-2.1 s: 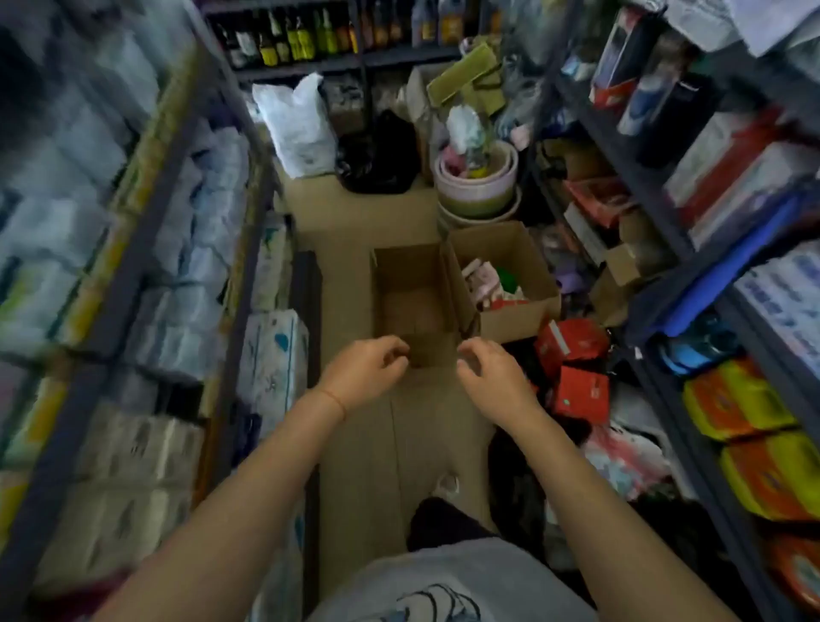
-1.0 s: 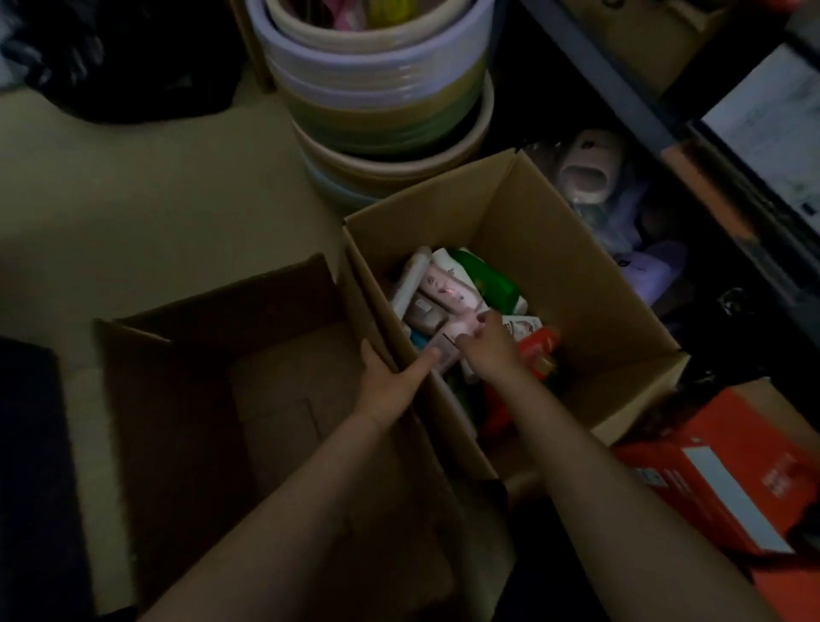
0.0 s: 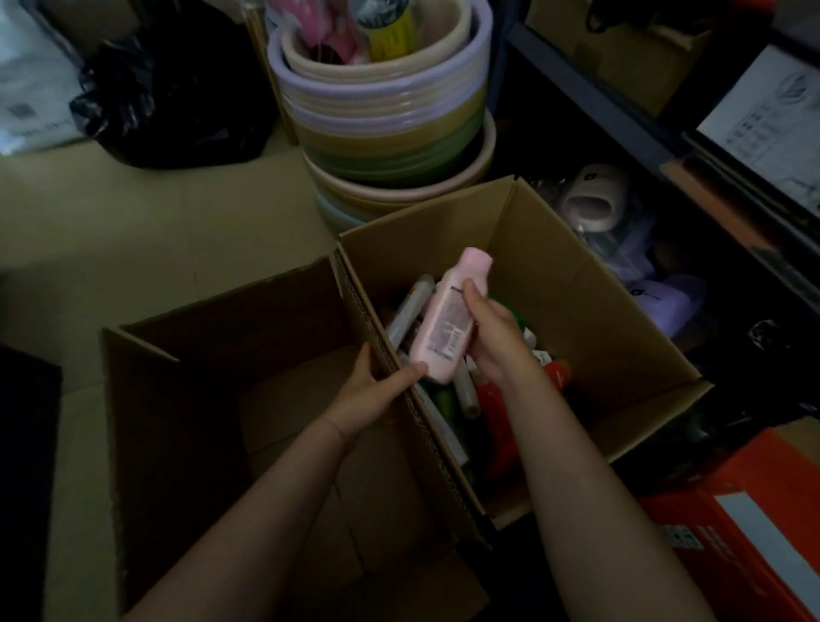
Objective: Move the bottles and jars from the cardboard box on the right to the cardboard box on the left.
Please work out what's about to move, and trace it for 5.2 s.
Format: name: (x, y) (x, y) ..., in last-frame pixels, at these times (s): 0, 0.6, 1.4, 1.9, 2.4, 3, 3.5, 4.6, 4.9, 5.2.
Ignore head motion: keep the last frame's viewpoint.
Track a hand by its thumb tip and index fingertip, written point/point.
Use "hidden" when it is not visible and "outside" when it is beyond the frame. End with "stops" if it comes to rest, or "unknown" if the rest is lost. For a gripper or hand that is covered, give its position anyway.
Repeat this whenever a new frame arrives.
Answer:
pale pink bottle: (451, 317) (308, 409) (304, 419) stops
white bottle with blue label: (438, 423) (375, 400) (285, 367) (282, 425) (279, 466) stops
beige-brown bottle: (420, 340) (420, 340) (420, 340) (420, 340) (420, 340) (412, 337) (408, 339) (414, 323) (425, 243) (229, 322)
white bottle with printed back label: hidden hidden hidden hidden (441, 382) (441, 382) (441, 382) (433, 372) (437, 324) (230, 393)
left hand: (423, 362)/(389, 334) (318, 388)/(315, 383) (196, 402)/(197, 384) (267, 393)/(277, 387) (398, 347)/(367, 312) (394, 351)/(367, 312) (393, 349)/(366, 309) (397, 353)/(373, 310) (377, 342)/(356, 325) (156, 383)/(155, 368)
right hand: (461, 287)/(450, 294) (418, 394)/(424, 395) (252, 359)/(275, 353) (296, 332)/(278, 340) (446, 332)/(456, 332) (396, 331)/(432, 342) (402, 345)/(435, 349) (416, 320)/(428, 314) (446, 240)/(452, 239) (240, 309)/(256, 294)

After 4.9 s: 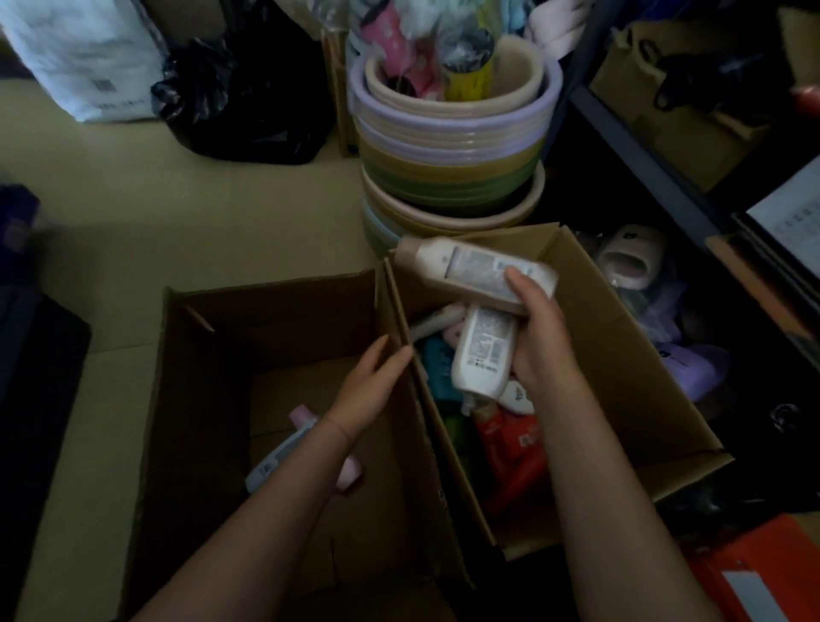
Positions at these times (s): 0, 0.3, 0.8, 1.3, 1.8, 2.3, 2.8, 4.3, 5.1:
beige-brown bottle: (477, 272) (284, 314) (286, 400) stops
white bottle with printed back label: (484, 350) (333, 367) (354, 541) stops
pink bottle with floral label: (476, 348) (476, 348) (476, 348) (463, 339) (451, 356) (444, 360) (472, 347) (288, 409) (288, 409)
teal bottle: (438, 368) (438, 368) (438, 368) (438, 368) (438, 368) (441, 375) (460, 350) (384, 435) (384, 435)
white bottle with green leaf picture: hidden hidden hidden hidden (483, 340) (483, 340) hidden (465, 361) (436, 332)
left hand: (413, 357)/(392, 337) (203, 358)/(201, 344) (238, 385)/(248, 381) (432, 333)/(405, 310) (416, 338)/(407, 308) (417, 337)/(408, 308) (422, 332)/(407, 304) (441, 307)/(386, 277) (417, 314)/(385, 284)
right hand: (500, 273)/(500, 272) (302, 304)/(316, 292) (303, 372)/(295, 375) (475, 336)/(477, 334) (444, 347)/(460, 365) (438, 345)/(440, 359) (463, 338)/(458, 346) (475, 346)/(480, 357) (441, 307)/(429, 329)

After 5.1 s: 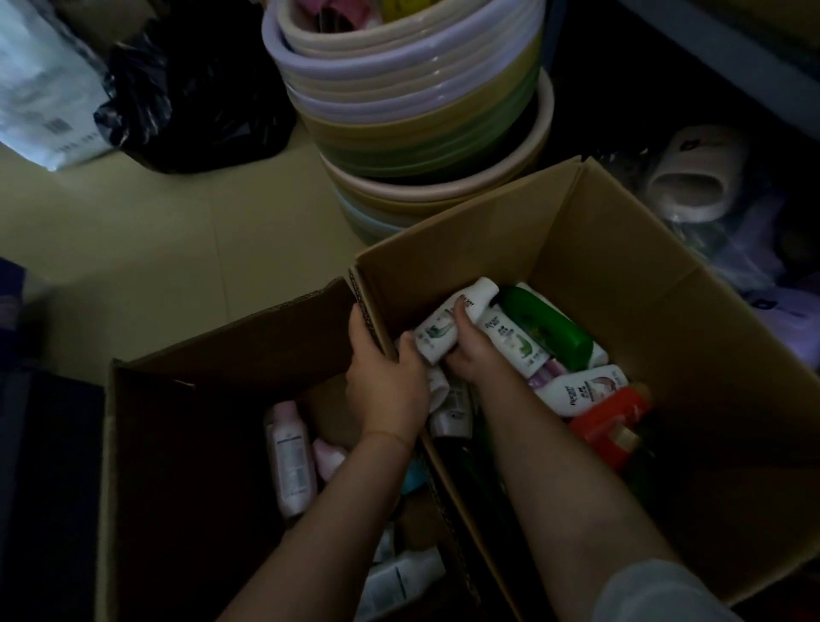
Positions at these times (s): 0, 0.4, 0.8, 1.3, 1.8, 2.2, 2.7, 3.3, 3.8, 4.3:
white bottle with green leaf picture: (454, 321) (446, 320) (459, 323) (489, 305) (339, 338) (293, 476) stops
white bottle with gold cap: hidden hidden (429, 307) (477, 283) (256, 342) (315, 490) (355, 415) stops
dark green bottle: (547, 327) (547, 327) (547, 327) (547, 327) (547, 327) (547, 327) (547, 327) (529, 331) (491, 341) (470, 358)
left hand: (405, 331)/(359, 299) (407, 330)/(359, 299) (411, 330)/(356, 301) (415, 323)/(359, 298) (196, 423)/(196, 403) (168, 448)/(143, 425) (417, 339)/(376, 337) (439, 324)/(376, 314) (428, 325)/(376, 317) (430, 321)/(374, 315)
right hand: (448, 296)/(443, 320) (435, 294)/(417, 315) (457, 298)/(435, 308) (487, 277)/(463, 292) (248, 344)/(256, 356) (295, 455)/(295, 458) (459, 296)/(446, 296) (512, 330)/(538, 336) (468, 356)/(507, 323) (447, 354)/(472, 357)

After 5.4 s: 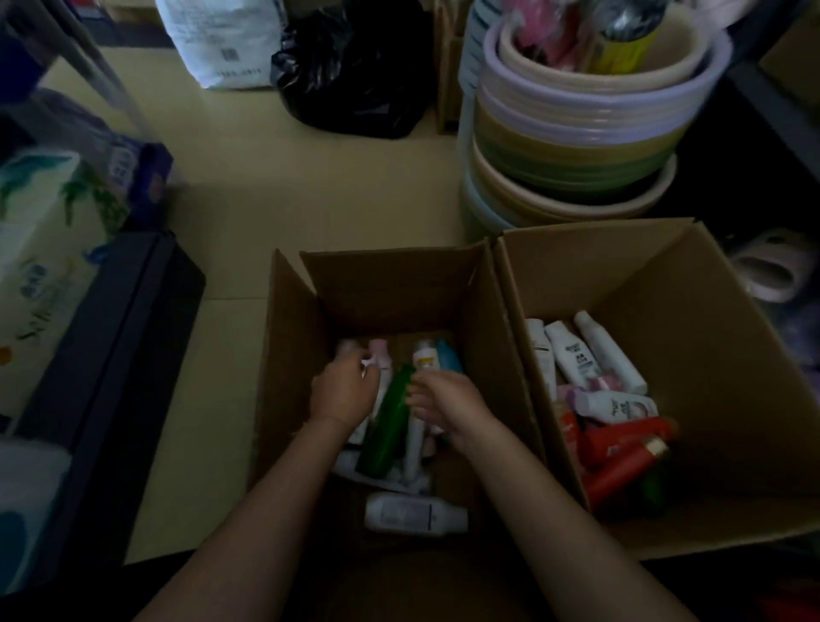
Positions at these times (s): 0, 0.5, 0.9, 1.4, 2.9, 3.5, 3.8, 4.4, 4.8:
white shampoo bottle: (415, 436) (429, 409) stops
red bottle with gold cap: (563, 440) (563, 440) (552, 442) (536, 446) (588, 315) (405, 344) (380, 391) stops
olive green bottle: hidden (545, 435) (537, 441) hidden (558, 332) (436, 362) (433, 506) stops
red bottle with gold cap: (624, 437) (624, 437) (624, 437) (624, 437) (624, 437) (624, 437) (624, 437) (624, 437) (597, 402)
white bottle with pink picture: (615, 407) (615, 407) (615, 407) (615, 407) (615, 407) (615, 407) (615, 407) (615, 407) (595, 381)
left hand: (370, 364)/(369, 355) (571, 370)/(507, 326) (554, 377)/(511, 327) (542, 377)/(508, 325) (567, 363)/(502, 332) (323, 357)/(298, 335) (359, 343)/(333, 325) (581, 356)/(544, 300) (575, 354)/(541, 305)
right hand: (417, 379)/(409, 380) (543, 367)/(555, 371) (539, 409)/(545, 394) (507, 392)/(521, 416) (559, 310)/(554, 312) (379, 355)/(411, 320) (405, 360)/(414, 352) (577, 404)/(592, 369) (589, 423)/(614, 378)

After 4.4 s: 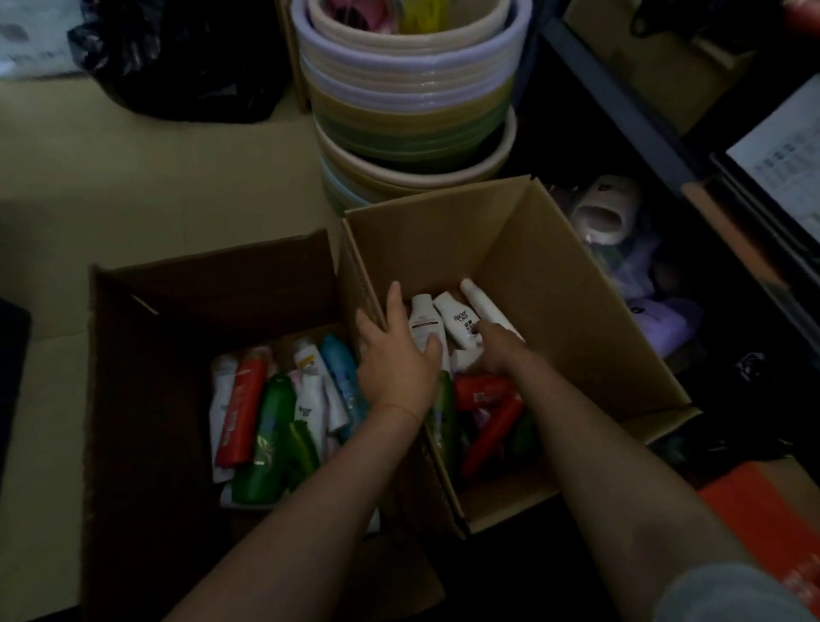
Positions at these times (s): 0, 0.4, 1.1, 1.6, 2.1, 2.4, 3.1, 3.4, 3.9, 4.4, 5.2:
red bottle with gold cap: (484, 390) (479, 364) (502, 265) (259, 394) (260, 370) stops
white bottle with pink picture: (466, 359) (477, 345) (473, 242) (301, 396) (288, 367) stops
red bottle with gold cap: (492, 435) (492, 435) (492, 435) (492, 435) (492, 435) (464, 428) (454, 356) (412, 282) (344, 438) stops
olive green bottle: (443, 421) (443, 421) (443, 421) (443, 421) (443, 421) (443, 421) (443, 421) (443, 421) (443, 421) (429, 413) (310, 303)
left hand: (436, 330)/(391, 279) (432, 328)/(392, 284) (394, 320)/(352, 279) (168, 380)/(133, 364) (393, 296)/(344, 285) (394, 329)/(375, 299) (393, 324)/(371, 290) (367, 275)/(362, 282) (354, 320)/(333, 318) (401, 349)/(368, 309) (326, 274)/(312, 272)
right hand: (460, 372)/(472, 334) (476, 387)/(495, 338) (489, 227)/(472, 237) (271, 355)/(296, 350) (446, 273)/(437, 276) (427, 376)/(449, 371) (440, 293)/(444, 309) (454, 164)/(404, 215) (445, 266)/(423, 271) (413, 410)/(431, 403) (384, 213)/(362, 243)

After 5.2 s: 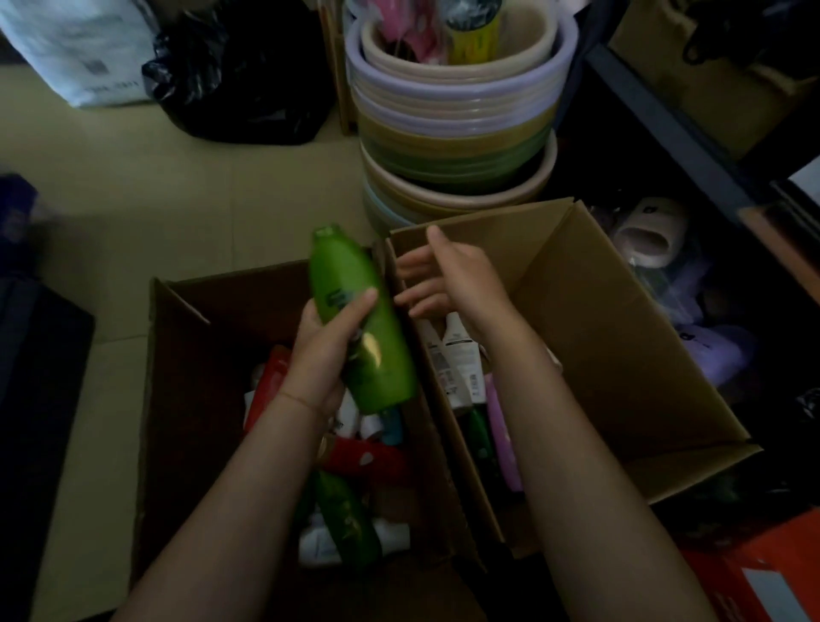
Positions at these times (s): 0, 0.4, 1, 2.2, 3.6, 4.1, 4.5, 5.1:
olive green bottle: (360, 321) (380, 383) (367, 348) (367, 348) (367, 348) (367, 348) (367, 348) hidden
slim white bottle: hidden hidden (423, 361) (404, 487) stops
pearly white tapered bottle: (439, 365) (439, 365) (439, 365) (439, 367) (485, 305) (341, 355) (351, 378) (351, 378)
wide white bottle with printed label: (464, 359) (464, 359) (464, 359) (461, 340) (463, 324) (265, 362) (291, 400) (311, 379)
left hand: (375, 292)/(359, 289) (402, 334)/(373, 323) (424, 349)/(399, 323) (437, 340)/(400, 304) (442, 339)/(396, 303) (289, 348)/(286, 343) (285, 360)/(292, 354) (442, 350)/(402, 312)
right hand: (431, 235)/(408, 263) (432, 352)/(439, 362) (417, 367)/(421, 375) (436, 368)/(476, 362) (465, 308)/(473, 309) (310, 364)/(330, 358) (347, 322)/(337, 325) (471, 410)/(492, 403)

